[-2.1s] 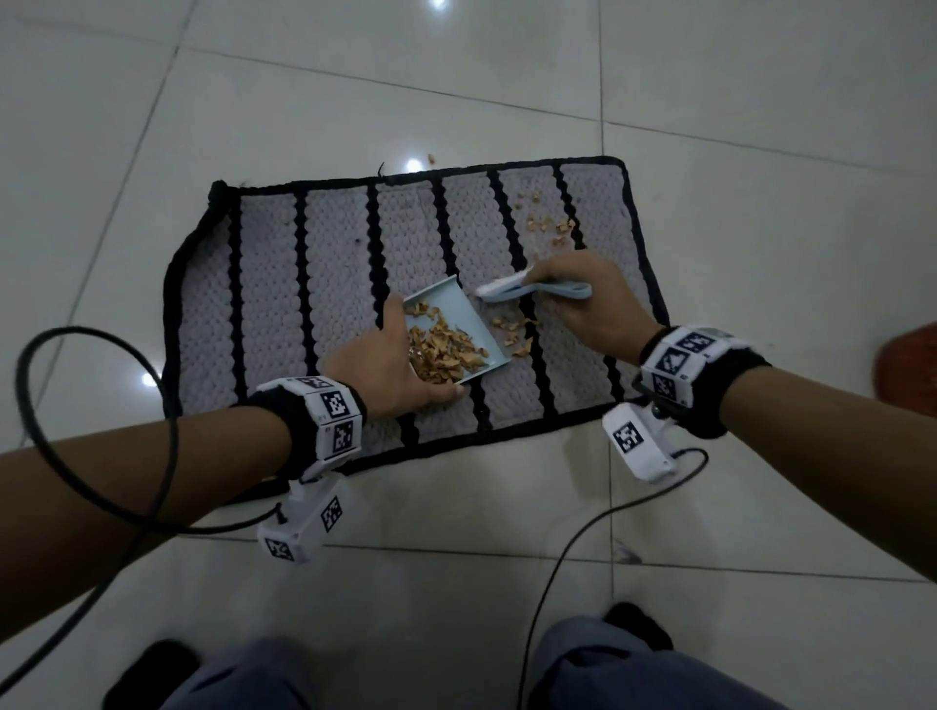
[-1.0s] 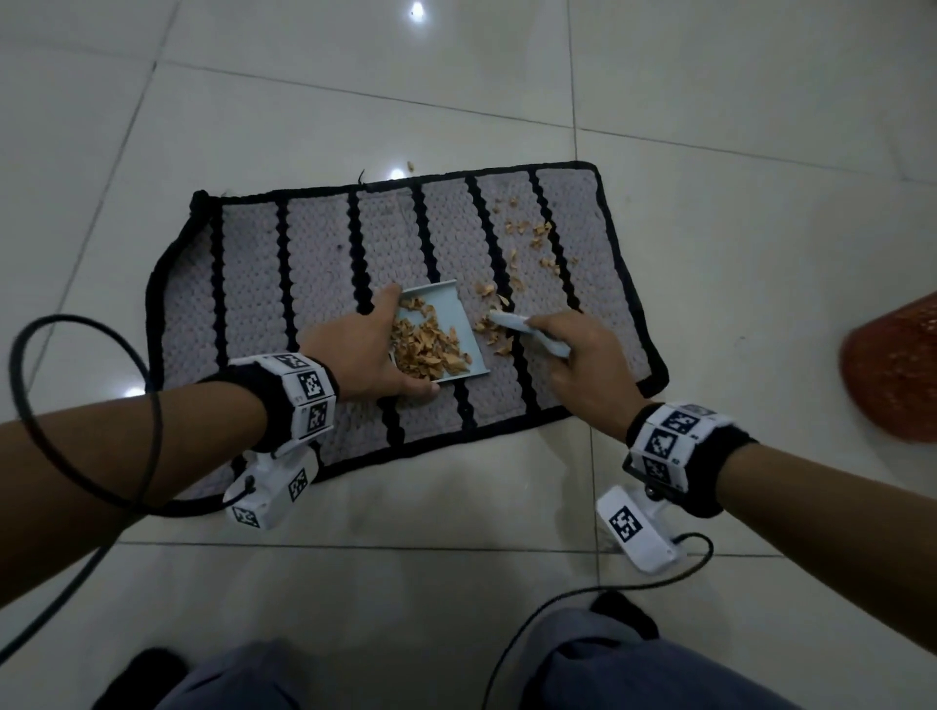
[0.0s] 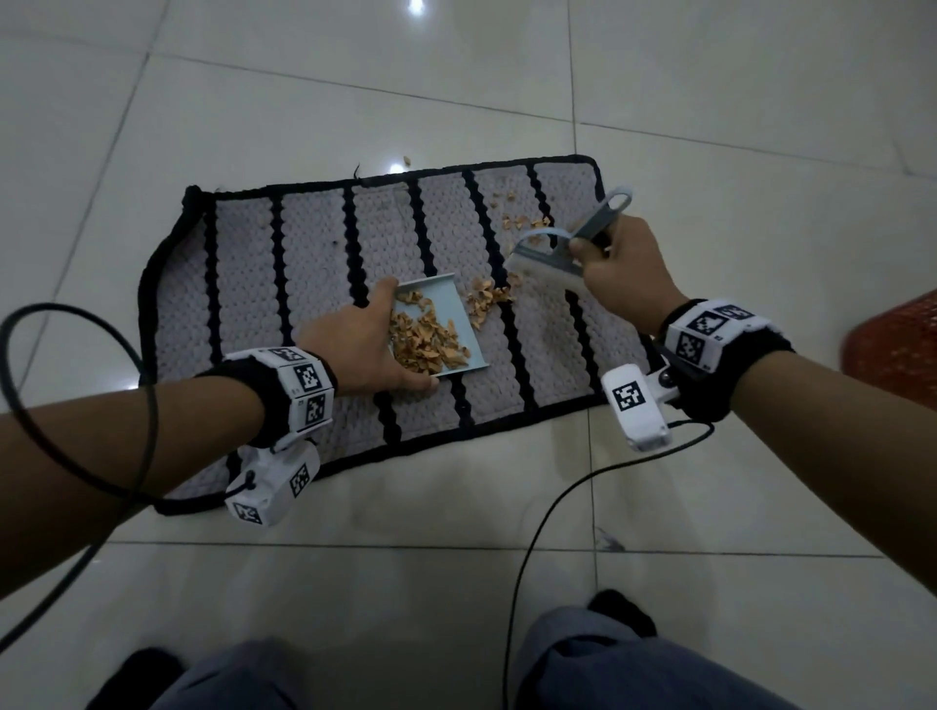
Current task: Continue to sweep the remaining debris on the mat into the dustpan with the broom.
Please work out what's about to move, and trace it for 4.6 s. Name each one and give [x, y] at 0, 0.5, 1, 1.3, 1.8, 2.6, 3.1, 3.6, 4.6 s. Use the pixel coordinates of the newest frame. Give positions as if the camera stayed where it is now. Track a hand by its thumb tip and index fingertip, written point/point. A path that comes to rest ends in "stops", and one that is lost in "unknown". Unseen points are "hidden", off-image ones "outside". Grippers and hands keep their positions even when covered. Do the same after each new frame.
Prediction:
small light blue dustpan: [433, 326] [433, 326] [432, 325] [433, 325] [426, 328] [427, 329] [429, 328] [435, 301] [472, 259]
small blue hand broom: [556, 255] [526, 252] [477, 301] [477, 302] [476, 274] [490, 279] [470, 310] [524, 294] [509, 155]
pile of brown debris: [425, 340] [424, 339] [429, 338] [428, 339] [423, 343] [424, 342] [425, 341] [433, 314] [465, 272]
left hand: [438, 378]/[391, 281] [438, 376]/[391, 285] [437, 377]/[389, 283] [439, 379]/[393, 287] [431, 381]/[382, 294] [433, 381]/[385, 285] [437, 380]/[389, 285] [447, 352]/[396, 276] [475, 306]/[438, 216]
right hand: [574, 243]/[574, 256] [537, 255]/[532, 266] [488, 301]/[494, 322] [488, 301]/[492, 314] [504, 271]/[484, 266] [500, 284]/[497, 301] [484, 309]/[481, 314] [541, 291]/[528, 290] [521, 150]/[512, 153]

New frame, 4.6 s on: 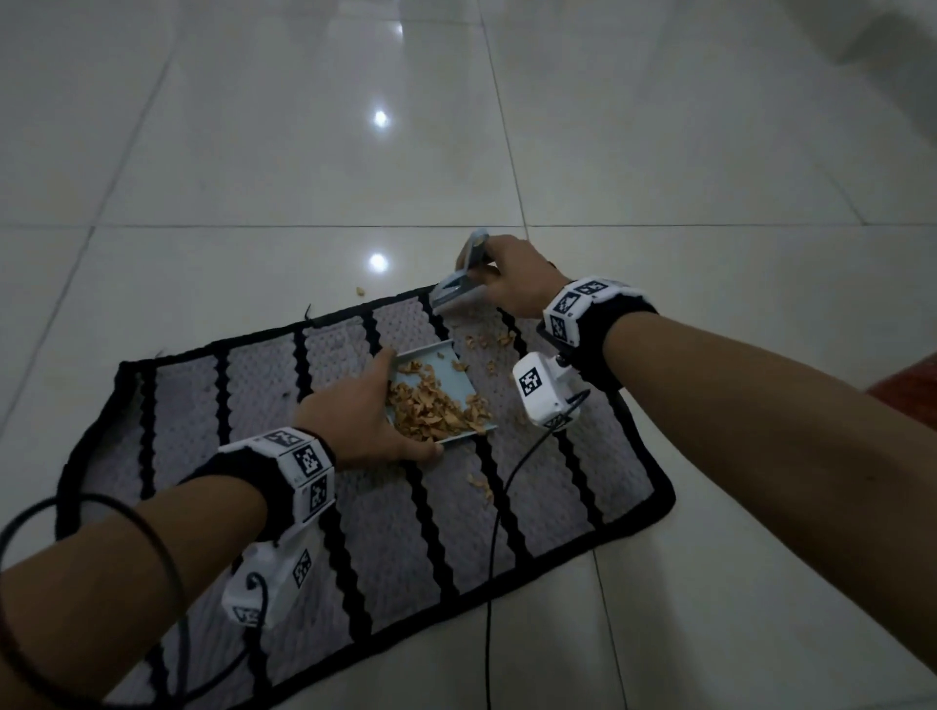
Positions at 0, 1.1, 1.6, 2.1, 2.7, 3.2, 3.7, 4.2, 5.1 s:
small light blue dustpan: [436, 392] [434, 392] [432, 393] [428, 396] [427, 399] [419, 397] [412, 396] [397, 416] [402, 528]
small blue hand broom: [461, 278] [514, 350] [545, 338] [479, 353] [503, 341] [469, 356] [429, 371] [527, 371] [514, 403]
pile of brown debris: [430, 407] [429, 405] [426, 404] [422, 407] [421, 412] [414, 410] [404, 405] [389, 427] [391, 547]
left hand: [444, 448]/[395, 349] [439, 447]/[394, 344] [432, 450]/[400, 339] [430, 453]/[397, 344] [429, 456]/[393, 351] [423, 455]/[387, 351] [421, 453]/[387, 344] [393, 472]/[365, 361] [427, 607]/[346, 496]
right hand: [472, 273]/[465, 276] [538, 349]/[519, 348] [554, 338]/[554, 332] [482, 365]/[480, 360] [507, 350]/[503, 352] [476, 361]/[475, 373] [433, 390]/[433, 376] [547, 356]/[537, 361] [524, 388]/[524, 393]

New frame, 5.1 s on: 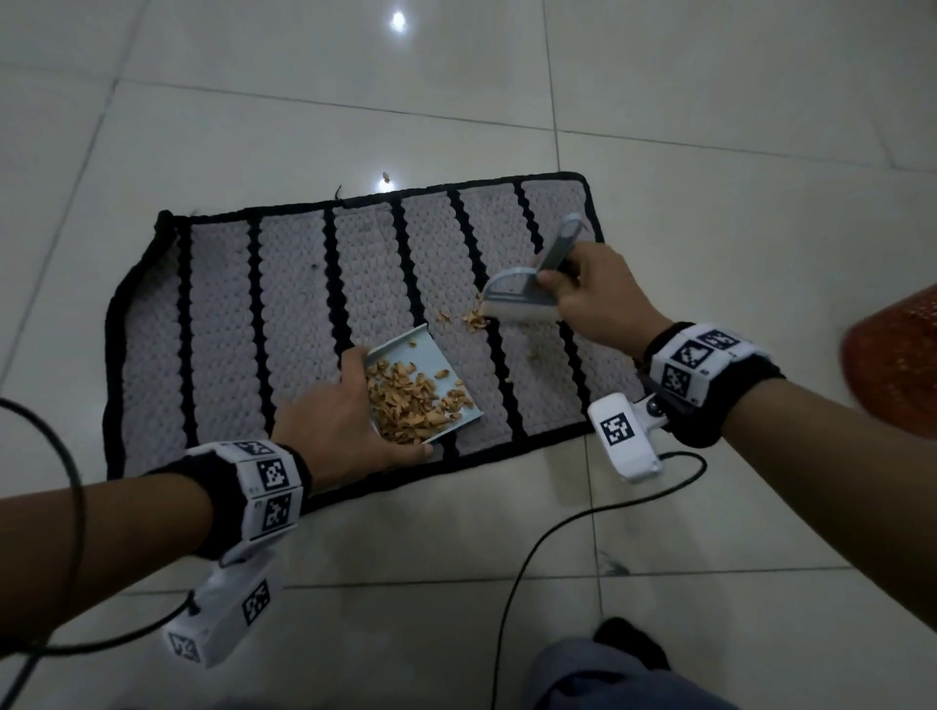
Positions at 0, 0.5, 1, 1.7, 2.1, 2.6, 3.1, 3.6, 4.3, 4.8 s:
small light blue dustpan: [419, 385] [433, 391] [427, 392] [421, 376] [414, 361] [417, 356] [409, 357] [421, 357] [418, 356] [409, 354]
small blue hand broom: [530, 287] [519, 324] [555, 321] [586, 280] [527, 282] [457, 319] [433, 331] [455, 287] [522, 282] [440, 320]
pile of brown debris: [408, 400] [425, 408] [422, 410] [416, 392] [407, 377] [413, 370] [407, 370] [412, 371] [411, 369] [405, 369]
left hand: [438, 447]/[369, 355] [454, 453]/[379, 373] [455, 451]/[377, 376] [448, 430]/[369, 361] [432, 419]/[363, 332] [433, 415]/[373, 323] stops
right hand: [542, 271]/[541, 279] [532, 302]/[526, 309] [563, 303]/[558, 313] [592, 272]/[588, 281] [525, 296]/[527, 303] [464, 327]/[460, 325] [443, 348]/[436, 332] [472, 293]/[464, 288] [534, 280]/[535, 300] [446, 327]/[446, 332]

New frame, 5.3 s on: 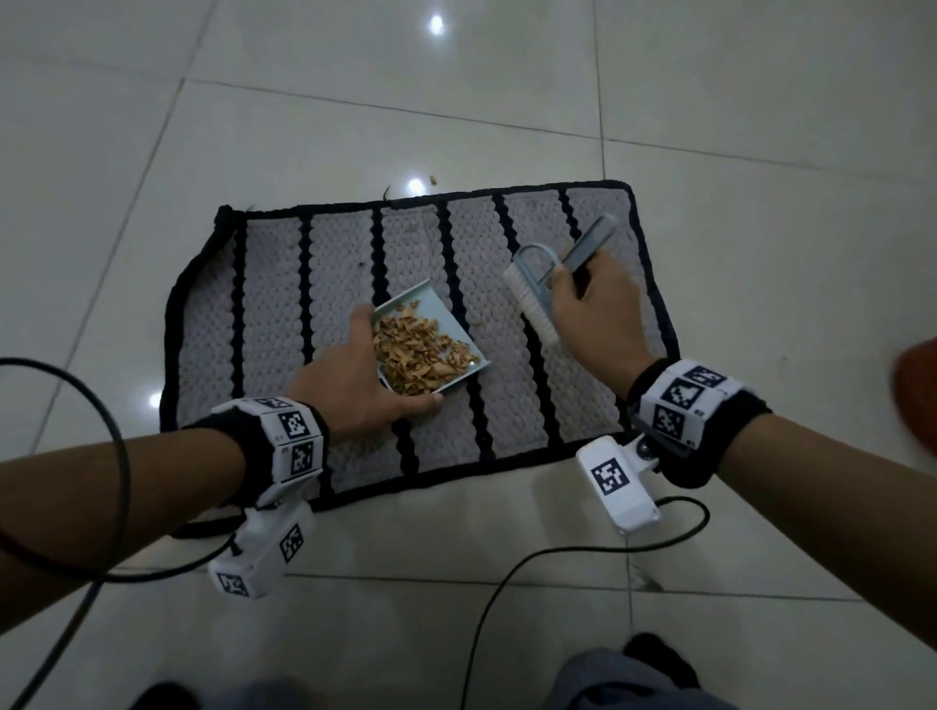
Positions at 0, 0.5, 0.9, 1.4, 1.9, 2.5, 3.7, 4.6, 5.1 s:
small light blue dustpan: [425, 340] [417, 352] [432, 351] [449, 375] [448, 374] [387, 249] [402, 259] [410, 293] [402, 182]
small blue hand broom: [546, 284] [452, 328] [470, 345] [538, 313] [497, 360] [491, 180] [465, 141] [507, 178] [489, 156]
pile of brown debris: [417, 351] [413, 367] [423, 366] [441, 387] [440, 387] [382, 261] [396, 270] [404, 304] [396, 189]
left hand: [441, 395]/[378, 308] [437, 412]/[382, 320] [448, 411]/[387, 324] [459, 432]/[399, 334] [459, 432]/[399, 334] [412, 300]/[343, 230] [422, 304]/[359, 244] [430, 343]/[370, 275] [418, 228]/[367, 154]
right hand: [560, 266]/[561, 289] [461, 341]/[462, 347] [493, 355]/[486, 337] [544, 311]/[545, 328] [519, 361]/[508, 356] [503, 161]/[499, 177] [483, 132]/[477, 136] [524, 164]/[519, 169] [493, 129]/[502, 145]

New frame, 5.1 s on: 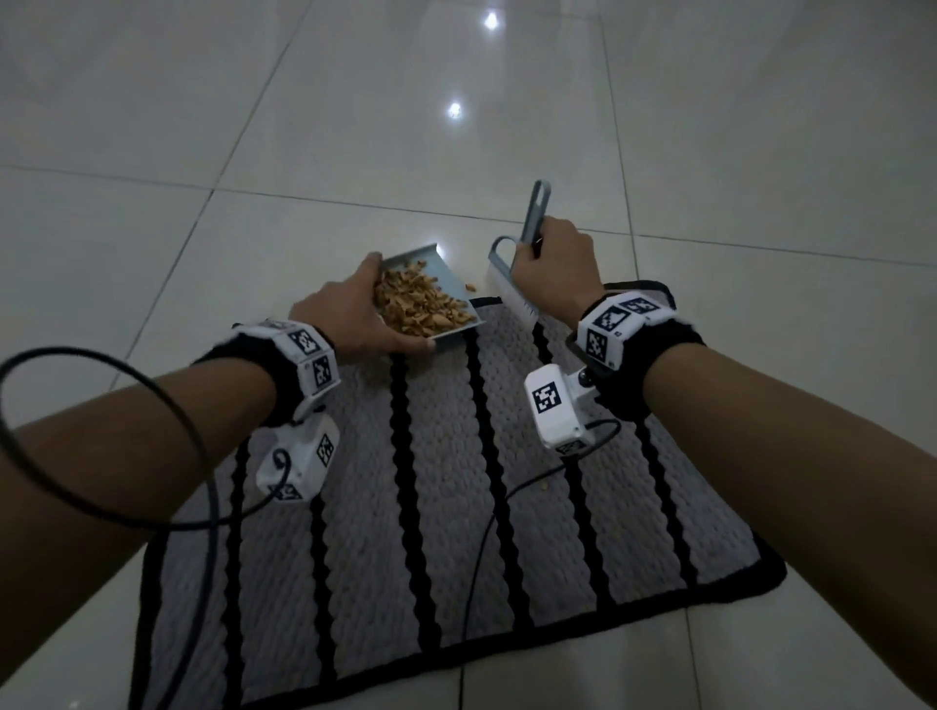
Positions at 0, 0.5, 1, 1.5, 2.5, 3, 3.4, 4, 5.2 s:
small light blue dustpan: [425, 294] [404, 265] [412, 264] [410, 264] [416, 306] [443, 551] [475, 588] [505, 568] [528, 503]
small blue hand broom: [517, 266] [505, 266] [484, 265] [475, 268] [512, 314] [548, 593] [557, 627] [632, 531] [613, 503]
pile of brown debris: [417, 302] [399, 271] [407, 269] [405, 269] [414, 314] [437, 562] [468, 603] [497, 584] [523, 513]
left hand: [441, 345]/[388, 264] [398, 303]/[371, 221] [402, 297]/[385, 216] [401, 298]/[383, 219] [414, 362]/[381, 256] [460, 648]/[401, 480] [506, 685]/[415, 528] [535, 653]/[438, 514] [552, 586]/[480, 443]
right hand: [520, 239]/[530, 256] [511, 238]/[523, 253] [496, 236]/[500, 257] [479, 236]/[489, 249] [514, 264]/[538, 293] [556, 596]/[555, 581] [576, 641]/[563, 624] [643, 525]/[654, 554] [626, 493]/[649, 541]

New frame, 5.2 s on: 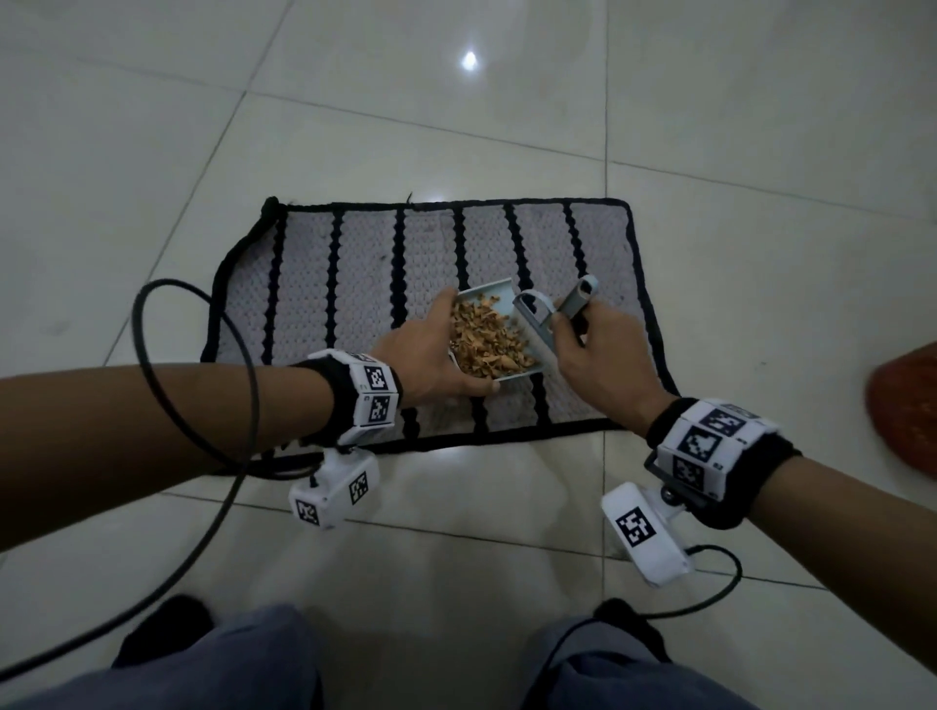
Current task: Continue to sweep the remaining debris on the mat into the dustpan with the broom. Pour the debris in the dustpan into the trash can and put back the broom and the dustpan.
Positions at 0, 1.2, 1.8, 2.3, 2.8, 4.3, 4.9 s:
small light blue dustpan: [490, 331] outside outside outside outside outside outside
small blue hand broom: [548, 318] outside outside outside outside outside outside
pile of brown debris: [486, 338] outside outside hidden hidden hidden hidden
left hand: [502, 384]/[459, 290] outside outside outside outside outside [919, 581]/[915, 572]
right hand: [558, 312]/[569, 342] outside outside outside outside outside [935, 626]/outside

